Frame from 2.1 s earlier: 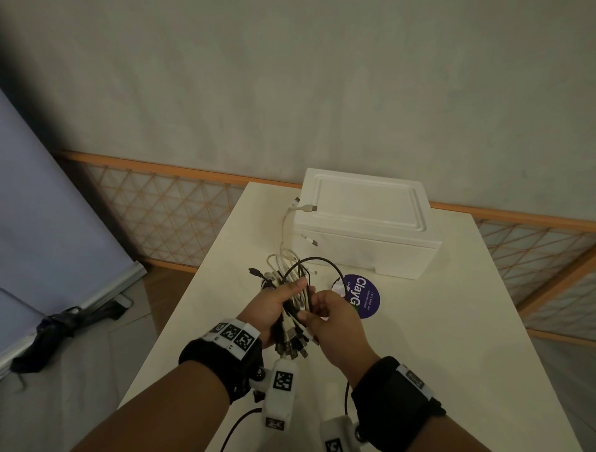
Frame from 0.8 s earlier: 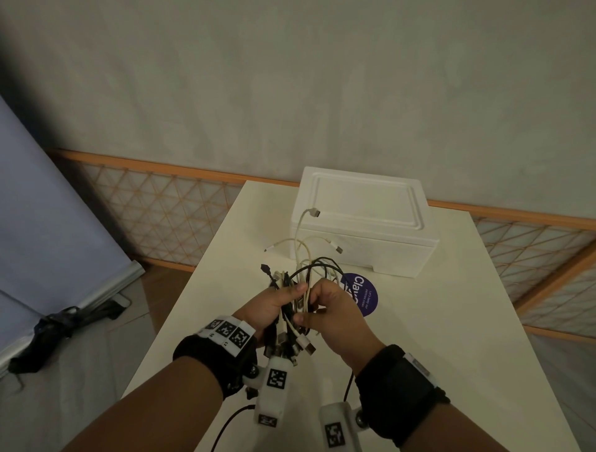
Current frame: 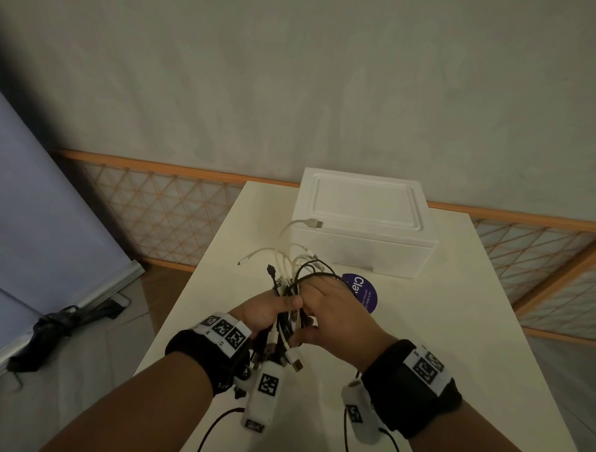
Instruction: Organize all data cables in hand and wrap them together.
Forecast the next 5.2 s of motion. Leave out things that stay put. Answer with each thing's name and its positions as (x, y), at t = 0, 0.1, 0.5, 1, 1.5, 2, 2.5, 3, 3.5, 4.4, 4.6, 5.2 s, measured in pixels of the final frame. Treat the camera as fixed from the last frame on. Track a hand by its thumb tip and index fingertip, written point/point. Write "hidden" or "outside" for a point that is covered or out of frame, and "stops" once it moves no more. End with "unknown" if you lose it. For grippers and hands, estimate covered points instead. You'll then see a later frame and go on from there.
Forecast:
bundle of black and white data cables: (288, 308) (287, 308) (287, 311) (297, 322) (299, 312) (291, 299) (289, 295) (288, 295) (283, 302) (276, 306) (280, 314) (288, 319)
left hand: (311, 305)/(319, 300) (322, 322)/(327, 310) (316, 319)/(314, 319) (312, 349)/(315, 343) (316, 327)/(322, 328) (302, 294)/(308, 300) (299, 276)/(302, 279) (302, 277)/(306, 272) (297, 283)/(295, 265) (289, 319)/(298, 309) (293, 332)/(301, 322) (307, 338)/(316, 333)
right hand: (288, 341)/(302, 310) (293, 353)/(303, 317) (321, 294)/(298, 290) (318, 279)/(322, 281) (303, 268)/(300, 279) unknown

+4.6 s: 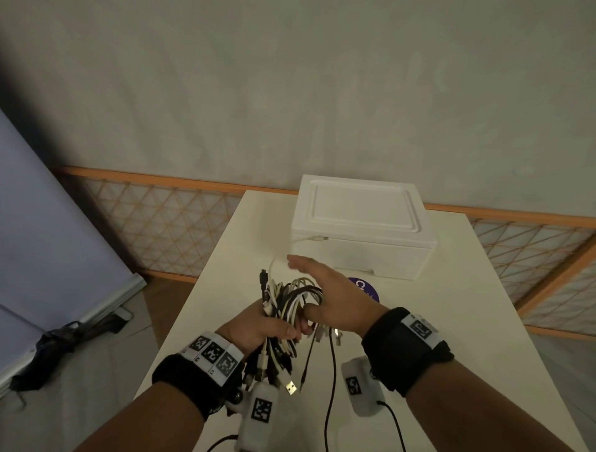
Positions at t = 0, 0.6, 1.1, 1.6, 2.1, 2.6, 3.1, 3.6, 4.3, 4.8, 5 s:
bundle of black and white data cables: (284, 319) (291, 323) (297, 325) (304, 330) (291, 323) (294, 317) (295, 321) (281, 307) (320, 353) (318, 346) (300, 333)
left hand: (297, 335)/(304, 325) (311, 341)/(319, 335) (308, 332)/(318, 330) (318, 328)/(326, 330) (297, 294)/(315, 293) (307, 303)/(306, 307) (312, 301)/(314, 284) (307, 323)/(292, 330) (341, 329)/(344, 340) (341, 338)/(346, 328) (311, 328)/(320, 324)
right hand: (304, 309)/(288, 257) (322, 287)/(286, 249) (316, 285)/(318, 287) (305, 287)/(308, 286) (294, 298)/(291, 316) (304, 306)/(284, 310) (307, 340)/(299, 342) (325, 360)/(322, 346) (330, 342)/(320, 334) (310, 294)/(312, 296) (312, 286)/(301, 277)

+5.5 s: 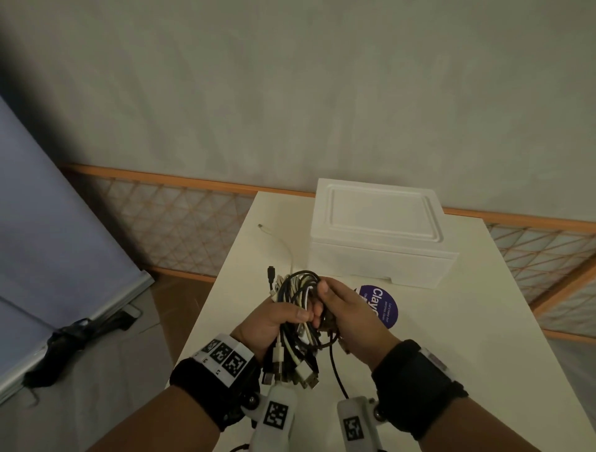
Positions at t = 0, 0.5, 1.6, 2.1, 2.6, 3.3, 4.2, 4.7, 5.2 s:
bundle of black and white data cables: (298, 324) (307, 326) (291, 302) (293, 326) (299, 349) (318, 320) (311, 316) (315, 316) (325, 308)
left hand: (315, 321)/(321, 313) (327, 312)/(328, 309) (308, 293)/(315, 283) (297, 282)/(327, 290) (320, 382)/(338, 336) (343, 338)/(343, 329) (320, 323)/(327, 314) (329, 300)/(344, 300) (334, 309)/(338, 291)
right hand: (319, 280)/(307, 298) (318, 280)/(316, 313) (311, 325)/(305, 324) (290, 330)/(298, 297) (294, 355)/(321, 307) (323, 322)/(337, 299) (345, 261)/(316, 266) (322, 297)/(298, 279) (321, 292)/(331, 277)

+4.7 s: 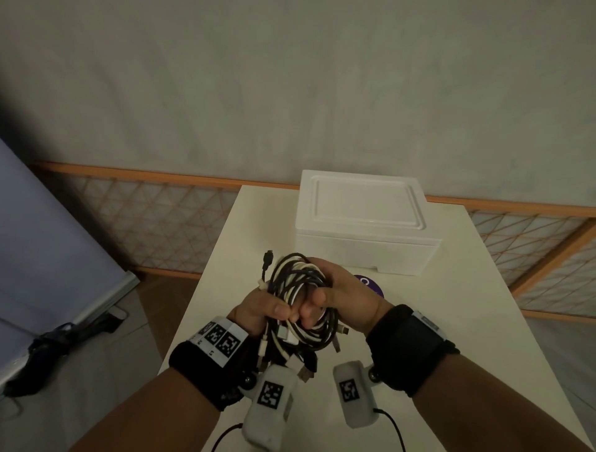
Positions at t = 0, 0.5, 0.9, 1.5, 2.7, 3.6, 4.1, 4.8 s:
bundle of black and white data cables: (298, 308) (309, 299) (307, 293) (286, 278) (281, 277) (291, 285) (295, 279) (305, 289)
left hand: (312, 291)/(326, 290) (318, 300)/(322, 282) (303, 285)/(313, 272) (282, 263)/(280, 271) (283, 261)/(289, 267) (296, 266)/(310, 271) (312, 273)/(313, 272) (310, 287)/(312, 261)
right hand: (304, 288)/(281, 271) (306, 284)/(316, 268) (319, 251)/(307, 254) (323, 266)/(309, 256) (301, 297)/(301, 251) (306, 286)/(310, 289) (307, 282)/(308, 289) (302, 295)/(302, 255)

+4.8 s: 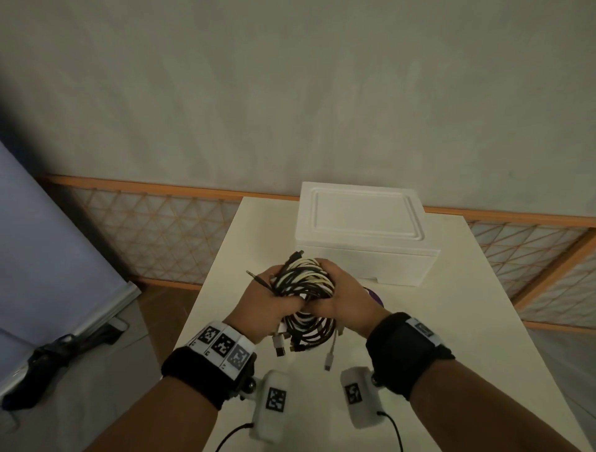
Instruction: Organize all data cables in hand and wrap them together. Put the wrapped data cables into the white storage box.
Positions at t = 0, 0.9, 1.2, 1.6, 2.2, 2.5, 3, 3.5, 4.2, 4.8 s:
bundle of black and white data cables: (304, 300) (298, 291) (305, 289) (300, 301) (306, 308) (304, 300) (293, 303) (259, 314) (281, 305) (299, 275)
white storage box drawer: (365, 263) (365, 263) (365, 263) (365, 263) (365, 263) (365, 263) (365, 263) (366, 259) (385, 294) (385, 294)
left hand: (308, 298)/(310, 271) (290, 284)/(300, 280) (303, 284)/(310, 277) (293, 289)/(296, 289) (302, 292)/(307, 288) (307, 280)/(305, 271) (286, 293)/(291, 292) (247, 310)/(246, 311) (285, 291)/(286, 281) (299, 259)/(304, 249)
right hand: (301, 306)/(300, 266) (302, 287)/(297, 284) (310, 285)/(303, 278) (299, 281)/(330, 231) (280, 279)/(306, 281) (290, 280)/(301, 266) (289, 272)/(290, 278) (351, 256)/(344, 269) (278, 286)/(291, 254) (290, 250)/(300, 242)

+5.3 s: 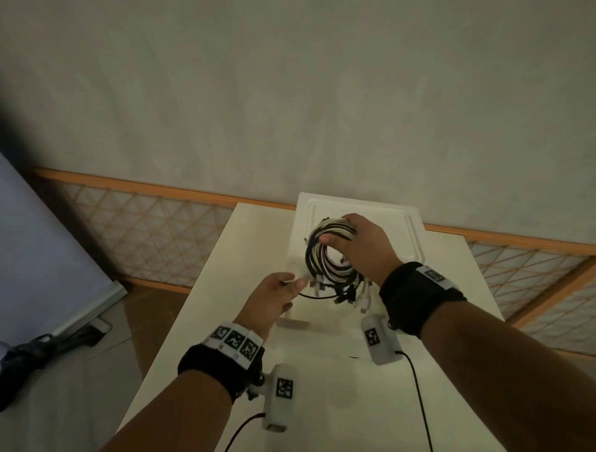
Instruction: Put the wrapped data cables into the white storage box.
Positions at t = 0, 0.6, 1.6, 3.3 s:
bundle of black and white data cables: (333, 259) (324, 306) (318, 317) hidden
white storage box drawer: (349, 331) (355, 324) (351, 316) (361, 280)
left hand: (309, 279)/(297, 284) (309, 327)/(302, 327) (308, 325)/(303, 327) (311, 304)/(301, 284)
right hand: (320, 234)/(336, 227) (307, 308)/(303, 287) (319, 330)/(299, 289) (395, 333)/(385, 298)

